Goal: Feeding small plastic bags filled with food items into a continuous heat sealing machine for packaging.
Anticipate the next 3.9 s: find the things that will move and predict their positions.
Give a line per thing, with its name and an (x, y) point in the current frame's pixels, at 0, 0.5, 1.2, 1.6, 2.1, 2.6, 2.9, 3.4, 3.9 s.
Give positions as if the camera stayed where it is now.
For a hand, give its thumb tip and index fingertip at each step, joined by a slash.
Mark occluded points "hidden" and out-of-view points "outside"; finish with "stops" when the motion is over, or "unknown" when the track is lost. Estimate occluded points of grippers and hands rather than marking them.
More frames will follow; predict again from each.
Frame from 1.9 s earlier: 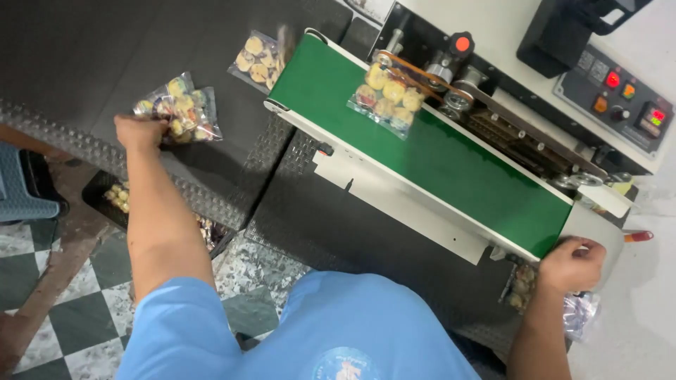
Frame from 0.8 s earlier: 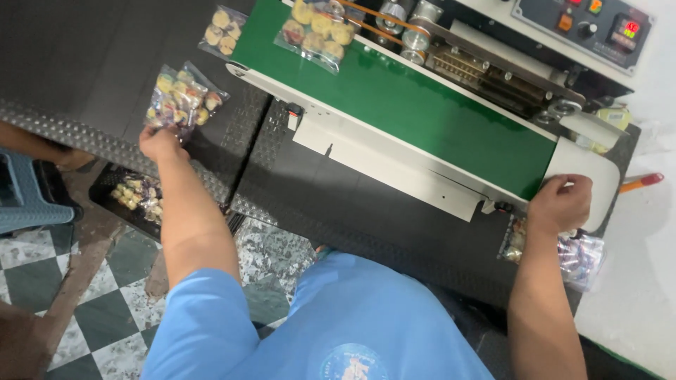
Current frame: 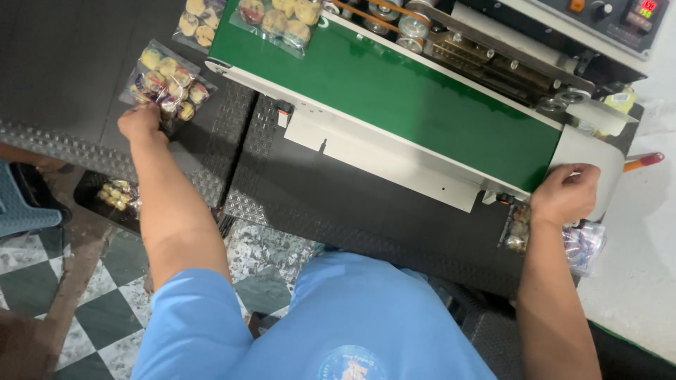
clear bag of round yellow pastries: (167, 82) (132, 106) (474, 258) (559, 261) (592, 280) (569, 283) (509, 250) (524, 239) (540, 245)
left hand: (155, 106)/(151, 107) (108, 104)/(90, 88) (495, 250)/(509, 235) (585, 279)/(555, 195) (595, 301)/(594, 267) (563, 289)/(561, 265) (507, 239)/(497, 211) (499, 261)/(501, 235) (515, 266)/(510, 216)
right hand: (577, 169)/(572, 173) (578, 174)/(573, 178) (461, 265)/(458, 231) (551, 270)/(563, 248) (580, 287)/(596, 254) (586, 289)/(600, 271) (531, 251)/(532, 253) (551, 254)/(543, 256) (564, 255)/(559, 250)

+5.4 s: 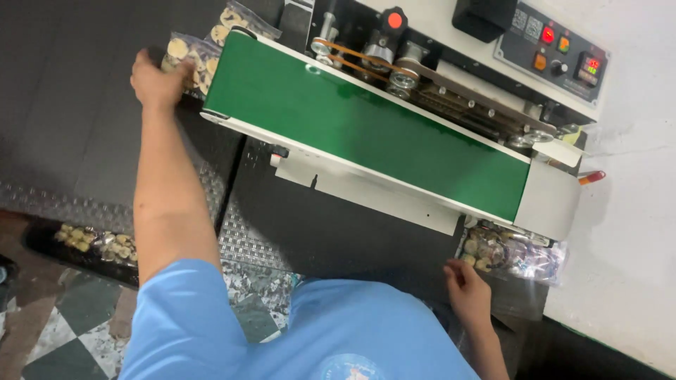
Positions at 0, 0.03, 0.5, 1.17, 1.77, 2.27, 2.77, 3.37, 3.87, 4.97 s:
clear bag of round yellow pastries: (193, 63) (194, 63) (198, 81) (53, 286) hidden hidden hidden hidden hidden hidden
clear bag of flat pale cookies: (241, 23) (241, 23) (241, 23) (241, 23) (241, 23) (251, 24) (254, 18) (139, 111) hidden hidden
clear bag of flat pale cookies: hidden hidden hidden hidden hidden hidden (282, 79) (212, 131) hidden hidden
left hand: (192, 64)/(145, 52) (196, 65)/(147, 50) (216, 91)/(188, 78) (54, 289)/(54, 292) (144, 125)/(115, 109) (292, 90)/(287, 52) (291, 87)/(284, 57) (198, 115)/(174, 101) (71, 236)/(30, 227) (488, 247)/(487, 236)
right hand: (447, 270)/(446, 265) (447, 272)/(445, 268) (433, 265)/(433, 259) (427, 251)/(424, 246) (429, 255)/(428, 249) (415, 283)/(419, 276) (383, 268)/(397, 253) (387, 252)/(402, 243) (384, 244)/(402, 238) (548, 302)/(547, 301)

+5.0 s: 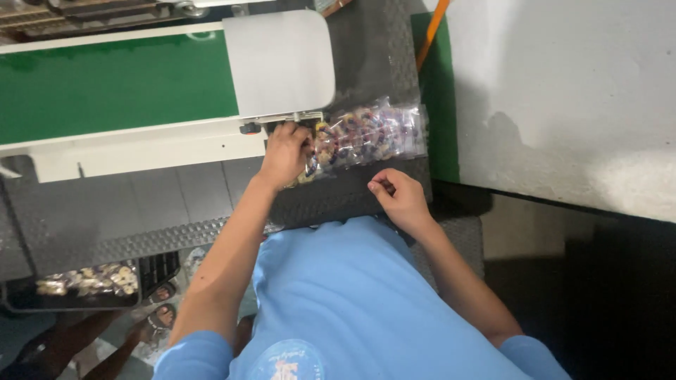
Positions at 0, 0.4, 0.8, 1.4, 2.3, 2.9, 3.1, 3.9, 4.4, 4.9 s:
clear bag of round yellow pastries: (317, 151) (329, 161) (329, 155) (293, 167) (256, 185) (224, 147) (201, 122) (225, 27) (162, 23) outside
left hand: (312, 150)/(308, 138) (318, 156)/(312, 153) (328, 165)/(323, 144) (306, 179)/(305, 147) (296, 194)/(293, 146) (238, 107)/(218, 116) (209, 97)/(210, 81) (220, 17)/(202, 26) (55, 156)/(49, 158) outside
right hand: (371, 185)/(372, 184) (333, 195)/(352, 136) (334, 182)/(344, 134) (311, 182)/(327, 131) (301, 158)/(309, 149) (313, 97)/(327, 102) (291, 83)/(284, 74) outside outside outside

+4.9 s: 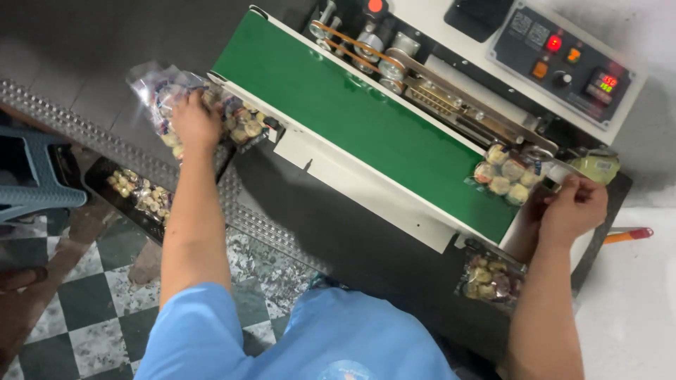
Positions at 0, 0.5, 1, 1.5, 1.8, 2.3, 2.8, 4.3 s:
printed clear bag of pastries: (238, 116) (218, 108) (214, 106) (299, 221) (427, 302) (479, 270) (479, 271) hidden
printed clear bag of pastries: (174, 135) (174, 135) (174, 135) (174, 135) (174, 135) (193, 120) (195, 136) (439, 257)
printed clear bag of pastries: hidden hidden hidden (174, 121) (174, 121) (169, 100) (168, 93) (189, 134)
left hand: (218, 105)/(200, 92) (185, 108)/(169, 96) (186, 106)/(177, 108) (295, 218)/(298, 219) (443, 297)/(429, 284) (178, 121)/(169, 122) (152, 94)/(150, 91) (168, 110)/(159, 115)
right hand: (579, 176)/(574, 185) (576, 177)/(574, 187) (573, 175)/(572, 185) (377, 260)/(384, 225) (427, 281)/(430, 280) (498, 277)/(500, 283) (503, 280)/(508, 285) (443, 259)/(444, 268)

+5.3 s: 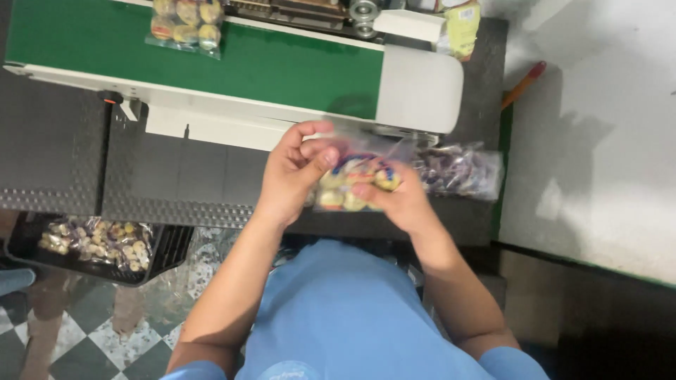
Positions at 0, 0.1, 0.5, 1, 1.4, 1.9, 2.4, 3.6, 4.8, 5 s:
printed clear bag of pastries: (357, 174) (428, 184) (523, 230) outside outside outside outside stops
printed clear bag of pastries: hidden hidden hidden (322, 188) (322, 188) (322, 188) (321, 184) (382, 130) (390, 131) (383, 136)
left hand: (342, 156)/(333, 138) (359, 160)/(353, 147) (363, 141)/(350, 152) (354, 100)/(354, 77) (384, 56)/(375, 55) (323, 109)/(329, 109) (325, 176)/(333, 167) (381, 143)/(379, 104) (389, 127)/(391, 114) (378, 119)/(383, 114)
right hand: (350, 193)/(362, 175) (373, 184)/(386, 164) (419, 135)/(439, 138) (400, 105)/(409, 81) (436, 64)/(441, 70) (409, 25)/(415, 31) (414, 77)/(415, 86) (404, 133)/(411, 114) (446, 122)/(424, 119) (437, 140)/(424, 128)

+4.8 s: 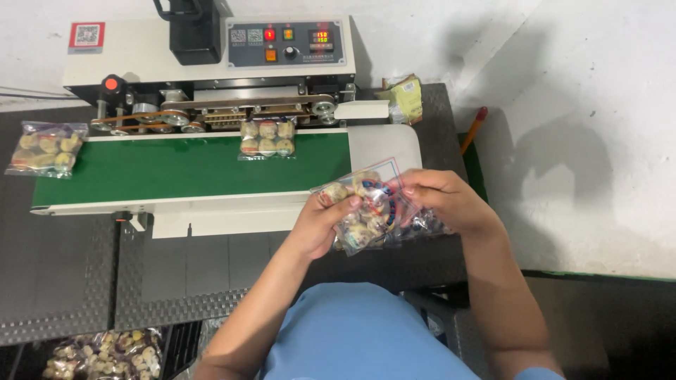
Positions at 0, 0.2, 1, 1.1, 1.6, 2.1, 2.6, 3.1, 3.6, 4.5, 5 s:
printed clear bag of pastries: (362, 206) (358, 209) (357, 221) (357, 221) (335, 194) (346, 218) (338, 193) (332, 166) (371, 135) (320, 130) (320, 130)
left hand: (362, 200)/(362, 189) (352, 195)/(356, 190) (362, 217)/(360, 204) (362, 214)/(360, 203) (336, 191)/(336, 179) (342, 207)/(342, 201) (322, 189)/(310, 196) (321, 175)/(318, 162) (348, 127)/(338, 131) (303, 232)/(304, 225) (324, 238)/(328, 238)
right hand: (406, 189)/(389, 189) (405, 203)/(392, 194) (374, 206)/(370, 195) (379, 200)/(366, 195) (393, 199)/(377, 161) (356, 208)/(364, 195) (370, 170)/(387, 175) (366, 172)/(364, 156) (398, 119)/(397, 122) (369, 234)/(387, 221) (357, 233)/(364, 232)

